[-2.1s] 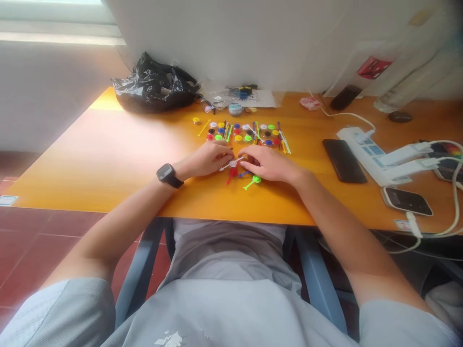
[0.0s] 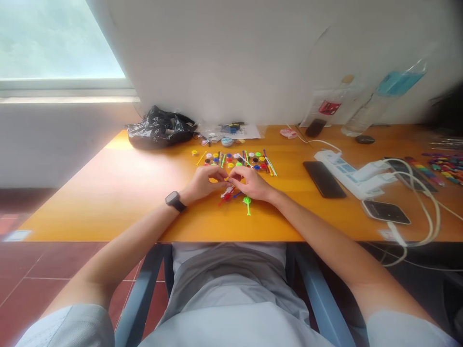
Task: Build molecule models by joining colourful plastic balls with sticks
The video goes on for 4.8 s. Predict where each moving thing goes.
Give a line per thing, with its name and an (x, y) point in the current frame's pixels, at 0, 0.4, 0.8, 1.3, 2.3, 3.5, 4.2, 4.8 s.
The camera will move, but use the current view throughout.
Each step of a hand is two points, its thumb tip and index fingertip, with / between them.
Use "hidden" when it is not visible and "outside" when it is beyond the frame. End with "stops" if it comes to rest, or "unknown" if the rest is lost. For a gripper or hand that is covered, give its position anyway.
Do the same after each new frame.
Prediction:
right hand: (230, 180)/(231, 183) (235, 172)/(235, 174) (234, 173)/(234, 175) (236, 176)/(234, 177) (237, 180)/(236, 182) (236, 183)/(234, 185) stops

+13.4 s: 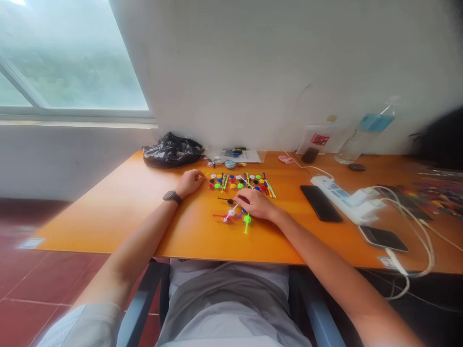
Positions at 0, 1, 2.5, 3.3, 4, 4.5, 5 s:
yellow plastic ball: (208, 176) (240, 187) (237, 188) (237, 187) (237, 188) (237, 188) hidden
yellow plastic stick: (205, 178) (233, 187) (227, 189) stops
left hand: (205, 178)/(204, 178) (239, 186)/(240, 187) (237, 190)/(237, 189) (237, 192)/(235, 191) stops
right hand: (236, 199)/(240, 204) (233, 194)/(231, 192) (237, 189)/(236, 192) (237, 190)/(237, 193) (236, 191)/(237, 196) stops

